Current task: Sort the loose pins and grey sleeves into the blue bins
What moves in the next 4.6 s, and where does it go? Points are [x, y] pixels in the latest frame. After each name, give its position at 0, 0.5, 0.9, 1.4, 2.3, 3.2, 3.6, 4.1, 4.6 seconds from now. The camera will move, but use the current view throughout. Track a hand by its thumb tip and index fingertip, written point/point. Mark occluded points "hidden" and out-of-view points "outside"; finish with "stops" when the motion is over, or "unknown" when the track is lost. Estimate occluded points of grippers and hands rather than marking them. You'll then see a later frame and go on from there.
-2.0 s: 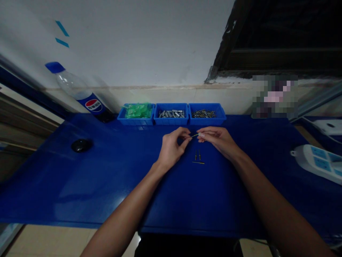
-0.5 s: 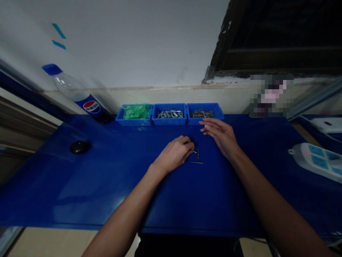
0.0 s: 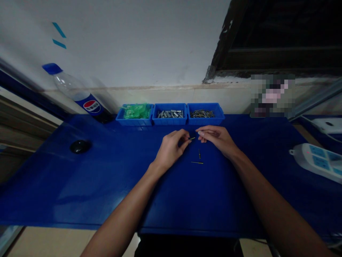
thin metal pin: [199, 154] [199, 154] [199, 154] [197, 152] [190, 139] hidden hidden hidden hidden
thin metal pin: [197, 163] [197, 163] [197, 163] [197, 163] [197, 163] [197, 163] [196, 151] [191, 136] [191, 141]
left hand: [190, 142]/[190, 139] [193, 143]/[192, 141] [194, 153]/[204, 153] [194, 149]/[192, 151] [186, 140]/[188, 142] [199, 157]/[198, 150] [197, 152]/[196, 153] [188, 138]/[190, 132] [190, 143]/[192, 134]
right hand: [198, 133]/[196, 131] [195, 142]/[194, 138] [203, 130]/[204, 115] [203, 130]/[202, 118] [194, 140]/[193, 138] [202, 129]/[204, 118] [204, 128]/[204, 119] [202, 128]/[200, 124] [194, 143]/[193, 141]

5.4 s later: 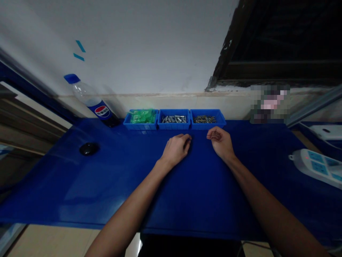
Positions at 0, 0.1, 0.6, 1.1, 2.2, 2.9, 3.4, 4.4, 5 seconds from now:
blue plastic bin: [174, 120] [174, 120] [174, 120] [174, 120] [175, 119] [173, 126] [174, 127] [173, 119] [173, 119]
pile of grey sleeves: [174, 119] [174, 119] [174, 119] [174, 119] [176, 119] [175, 130] [182, 141] [177, 149] [177, 149]
left hand: [189, 142]/[192, 140] [189, 142]/[193, 141] [186, 140]/[190, 139] [186, 141]/[190, 140] [167, 127]/[173, 124] [182, 143]/[176, 137] [183, 145]/[182, 137] [168, 152]/[173, 142] [181, 133]/[182, 128]
right hand: [213, 141]/[208, 136] [212, 141]/[208, 135] [202, 141]/[201, 135] [203, 141]/[199, 135] [197, 135]/[194, 130] [185, 134]/[192, 135] [189, 139]/[191, 139] [195, 117]/[196, 111] [206, 131]/[213, 131]

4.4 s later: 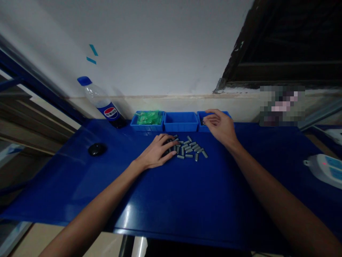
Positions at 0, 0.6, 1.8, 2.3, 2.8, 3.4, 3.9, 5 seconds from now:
blue plastic bin: [213, 121] [219, 125] [168, 133] [176, 133] [191, 130] [213, 106] [214, 121] [215, 122]
blue plastic bin: [148, 121] [148, 121] [148, 121] [148, 121] [148, 121] [148, 121] [148, 121] [139, 121]
pile of metal pins: [211, 122] [216, 126] [179, 142] [185, 149] [190, 152] stops
pile of green plastic bags: [149, 118] [149, 118] [149, 118] [149, 118] [149, 118] [149, 118] [149, 118] [136, 119]
left hand: [175, 154]/[180, 144] [189, 135]/[190, 130] [172, 144]/[165, 120] [185, 144]/[176, 119] [199, 144]/[185, 113] [195, 123]/[189, 109] [194, 140]/[189, 127] [155, 140]/[155, 144]
right hand: [203, 119]/[204, 113] [214, 134]/[222, 133] [189, 143]/[191, 135] [188, 144]/[184, 138] [197, 140]/[193, 132] [216, 124]/[214, 127] [214, 131]/[209, 124] [150, 131]/[149, 132]

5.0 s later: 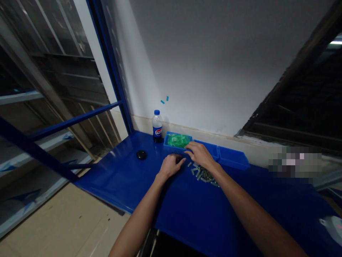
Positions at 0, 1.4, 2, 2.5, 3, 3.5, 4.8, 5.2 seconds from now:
blue plastic bin: [178, 143] [221, 163] [200, 154] [186, 148] [175, 143] [182, 144] stops
pile of green plastic bags: [178, 141] [222, 178] [203, 179] [203, 179] [203, 179] [203, 179] [209, 174] [214, 177]
left hand: [186, 160]/[183, 162] [217, 178]/[218, 149] [203, 161]/[195, 142] unknown
right hand: [185, 152]/[184, 152] [237, 165]/[221, 156] [223, 168]/[222, 163] [203, 162]/[203, 154] [181, 154]/[180, 149] [197, 149]/[194, 146] [213, 171]/[215, 163] [218, 180]/[221, 173]

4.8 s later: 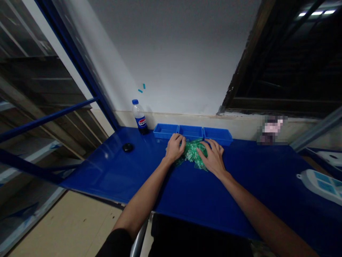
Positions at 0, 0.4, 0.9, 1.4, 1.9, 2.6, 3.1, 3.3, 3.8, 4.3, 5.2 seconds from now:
small green plastic bag: hidden hidden [200, 152] [200, 151] [203, 150] [171, 132] [168, 132] [168, 132] [168, 132] hidden hidden
small green plastic bag: hidden hidden hidden hidden hidden hidden hidden [194, 147] [194, 142] [169, 131] [167, 130]
left hand: [185, 138]/[186, 142] [192, 146]/[191, 150] [194, 147]/[193, 151] [198, 151]/[197, 150] [201, 151]/[198, 153] [178, 130]/[181, 134] [189, 138]/[190, 143] [191, 141]/[191, 146] [194, 145]/[189, 151] [172, 128]/[175, 131] [201, 171]/[198, 158]
right hand: [198, 150]/[200, 143] [203, 156]/[205, 150] [201, 163]/[206, 158] [203, 152]/[205, 152] [207, 148]/[211, 147] [202, 171]/[209, 162] [203, 165]/[205, 156] [204, 160]/[209, 157] [196, 144]/[198, 143] [206, 139]/[206, 135] [207, 140]/[205, 139]

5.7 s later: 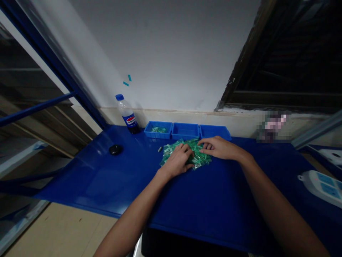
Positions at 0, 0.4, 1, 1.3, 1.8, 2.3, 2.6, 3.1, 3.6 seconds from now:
small green plastic bag: [196, 160] [195, 151] [164, 127] [158, 129] [158, 129] hidden hidden hidden hidden
small green plastic bag: hidden hidden hidden [194, 147] [189, 144] [173, 133] [158, 129] stops
small green plastic bag: hidden hidden hidden hidden hidden hidden [198, 148] [192, 138] [187, 141]
left hand: [194, 166]/[193, 157] [197, 152]/[191, 147] [163, 127]/[167, 131] [169, 131]/[174, 136] [188, 145]/[184, 152] [171, 131]/[170, 142] [167, 129]/[173, 134] [185, 142]/[184, 139] [185, 141]/[183, 150]
right hand: [200, 151]/[196, 148] [199, 158]/[199, 155] [196, 142]/[196, 140] [191, 149]/[191, 142] [192, 145]/[193, 140] [195, 146]/[195, 147] [197, 146]/[193, 145] [198, 138]/[196, 138] [195, 143]/[194, 138]

